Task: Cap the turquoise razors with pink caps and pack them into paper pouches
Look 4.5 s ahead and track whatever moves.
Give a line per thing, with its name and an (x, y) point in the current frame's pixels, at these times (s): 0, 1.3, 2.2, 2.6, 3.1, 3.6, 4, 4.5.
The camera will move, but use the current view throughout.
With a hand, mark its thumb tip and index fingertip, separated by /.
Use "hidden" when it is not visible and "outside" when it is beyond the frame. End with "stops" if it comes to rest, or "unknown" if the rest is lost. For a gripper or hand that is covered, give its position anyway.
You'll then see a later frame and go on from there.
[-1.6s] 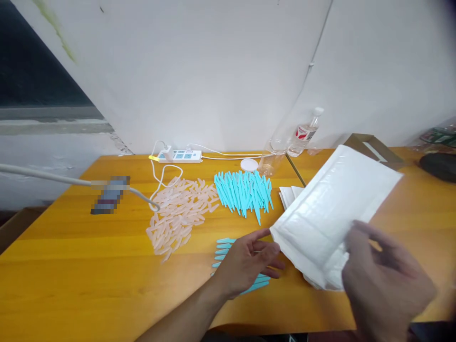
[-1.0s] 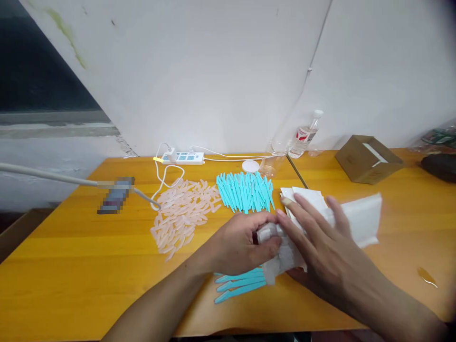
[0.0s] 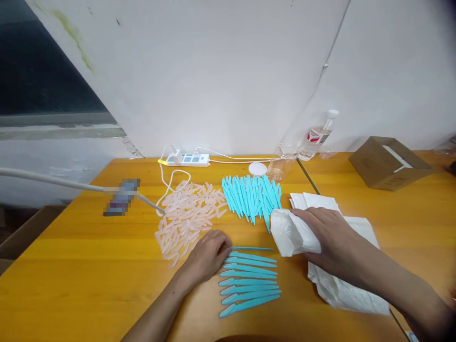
white padded pouch: (310, 234) (298, 234) (295, 252) (291, 241) (293, 228) (312, 225) (308, 236) (287, 240)
capped turquoise razor: (251, 257) (233, 237) (247, 244) (242, 236) (292, 230) hidden hidden hidden
capped turquoise razor: (250, 263) (250, 263) (250, 263) (250, 263) (250, 263) (251, 259) (250, 254) (262, 233)
left hand: (229, 247)/(231, 251) (209, 240)/(210, 241) (223, 243)/(226, 244) (215, 238)/(218, 238) (258, 237)/(269, 223) (228, 257)/(230, 263) (230, 255)/(230, 258) (236, 241)/(247, 234)
right hand: (309, 245)/(288, 218) (297, 242)/(278, 217) (299, 266)/(274, 229) (296, 251)/(271, 217) (297, 245)/(277, 196) (313, 240)/(296, 194) (315, 248)/(290, 212) (293, 255)/(270, 218)

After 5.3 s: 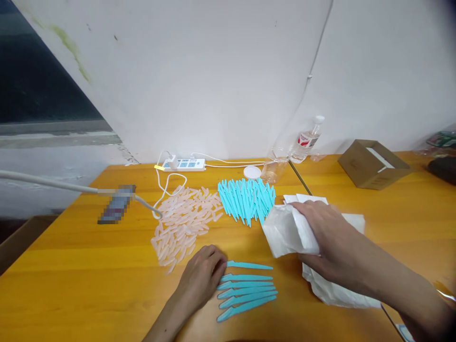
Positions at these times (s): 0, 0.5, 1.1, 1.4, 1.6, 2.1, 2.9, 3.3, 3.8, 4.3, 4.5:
white padded pouch: (303, 231) (298, 239) (302, 241) (295, 241) (298, 243) (280, 242) (291, 238) (248, 250) (246, 247) (254, 249) (254, 251)
capped turquoise razor: (248, 266) (224, 241) hidden hidden hidden hidden hidden hidden hidden hidden hidden
capped turquoise razor: (245, 284) (245, 284) (245, 284) (245, 284) (245, 284) (245, 284) (231, 256) (229, 251) hidden hidden hidden
capped turquoise razor: (246, 291) (246, 291) (246, 291) (246, 291) (246, 291) (246, 291) (246, 291) (246, 291) (246, 291) (234, 298) (192, 264)
left hand: (225, 263)/(228, 266) (199, 241)/(200, 238) (226, 271)/(230, 266) (224, 273)/(228, 275) (224, 271)/(227, 272) (235, 249)/(244, 240) (204, 267)/(207, 269) (211, 259)/(221, 257) (221, 284)/(223, 282) (199, 296)/(199, 303) (170, 279)/(169, 282)
right hand: (301, 243)/(284, 219) (301, 250)/(282, 229) (298, 255)/(285, 226) (300, 250)/(283, 228) (301, 252)/(284, 230) (289, 252)/(272, 232) (297, 251)/(279, 232) (264, 263)/(246, 244) (255, 263)/(239, 243) (250, 265)/(234, 248) (248, 269)/(233, 250)

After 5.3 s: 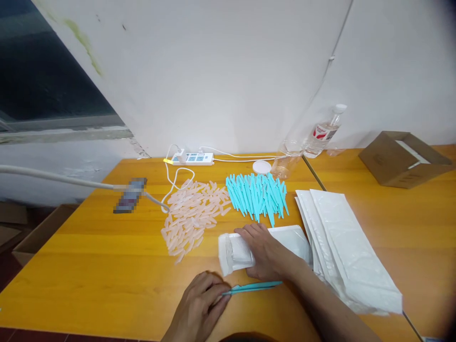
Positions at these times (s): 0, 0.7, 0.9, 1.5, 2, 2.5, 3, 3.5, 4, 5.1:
white padded pouch: (262, 250) (264, 249) (263, 248) (255, 253) (230, 252) (223, 259) (225, 261) (238, 251) (323, 126) (308, 162)
capped turquoise razor: (258, 286) (258, 286) (258, 286) (210, 264) hidden hidden hidden hidden hidden hidden
left hand: (228, 297)/(236, 293) (217, 260)/(225, 254) (230, 297)/(232, 285) (198, 272)/(200, 273) (213, 260)/(206, 232) (202, 258)/(198, 235) (208, 256)/(205, 241) (223, 257)/(223, 233) (241, 272)/(249, 257) (238, 266)/(246, 261)
right hand: (250, 268)/(237, 240) (249, 270)/(233, 237) (248, 271)/(232, 235) (243, 277)/(225, 235) (224, 274)/(226, 220) (238, 268)/(217, 238) (247, 287)/(239, 242) (264, 289)/(246, 244) (347, 165)/(356, 147) (332, 181)/(331, 166)

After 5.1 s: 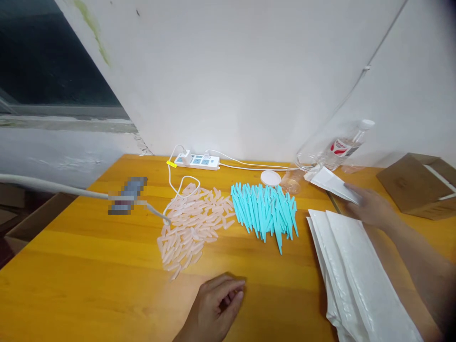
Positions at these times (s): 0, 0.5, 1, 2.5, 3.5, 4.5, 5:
white padded pouch: (333, 184) (347, 199) (355, 209) stops
turquoise razor: hidden hidden hidden (253, 241) (246, 260) (254, 270) (263, 288)
translucent pink cap: hidden hidden hidden hidden (227, 268) (235, 269) (241, 284)
left hand: (241, 295)/(250, 289) (242, 299)/(251, 292) (232, 271)/(239, 265) (223, 261)/(231, 258) (223, 270)/(230, 271) (233, 267)/(236, 270) (234, 283)/(240, 281)
right hand: (348, 201)/(348, 185) (368, 210)/(357, 194) unknown

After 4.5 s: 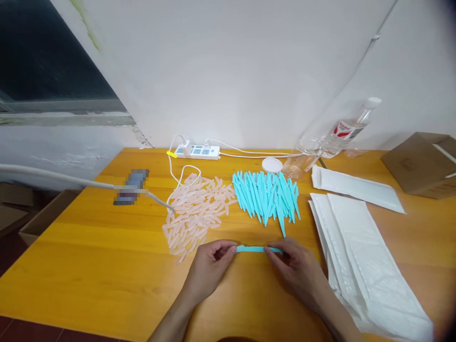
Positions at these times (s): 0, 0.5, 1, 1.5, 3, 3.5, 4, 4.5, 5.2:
turquoise razor: (256, 249) (267, 265) (268, 274) stops
turquoise razor: (281, 220) (283, 215) (272, 218) (256, 237) (269, 270) stops
turquoise razor: hidden hidden hidden hidden (269, 208) (267, 196) (268, 232) (266, 238) (264, 246)
translucent pink cap: (239, 249) (246, 262) (245, 272) stops
translucent pink cap: hidden hidden hidden (227, 236) hidden (243, 264) stops
translucent pink cap: hidden hidden hidden hidden hidden hidden hidden (227, 231) (237, 243)
left hand: (237, 249)/(240, 252) (238, 263)/(243, 261) (216, 228)/(220, 228) (224, 233)/(226, 231) (244, 273)/(252, 256) (215, 229)/(220, 222) (224, 223)/(225, 225) (228, 229)/(229, 222) (236, 254)/(241, 240)
right hand: (267, 251)/(267, 258) (279, 222)/(284, 222) (279, 229)/(277, 231) (269, 244)/(264, 248) (265, 209)/(270, 210) (271, 203)/(270, 207) (281, 234)/(278, 242) (277, 235)/(281, 251) (275, 229)/(290, 246)

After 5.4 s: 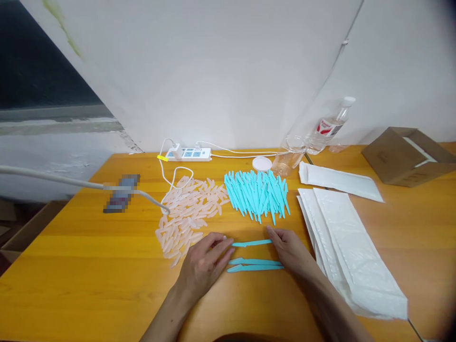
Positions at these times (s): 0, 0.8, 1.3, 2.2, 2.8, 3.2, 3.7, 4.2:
turquoise razor: (254, 243) (253, 238) (253, 238) (255, 245) (261, 257) (262, 267) stops
turquoise razor: hidden hidden hidden hidden hidden (275, 206) (272, 198) (245, 238)
translucent pink cap: (232, 244) (215, 241) (221, 240) (229, 246) (237, 254) hidden hidden hidden
left hand: (228, 251)/(233, 242) (215, 241)/(217, 232) (218, 242)/(220, 238) (223, 245)/(223, 253) (244, 261)/(246, 245) (246, 281)/(260, 263) (207, 241)/(212, 228) (197, 245)/(200, 247)
right hand: (265, 227)/(280, 242) (261, 238)/(261, 249) (260, 239)/(260, 249) (259, 243)/(264, 255) (267, 252)/(264, 255) (273, 212)/(276, 210) (276, 208)/(274, 211) (258, 239)/(260, 247)

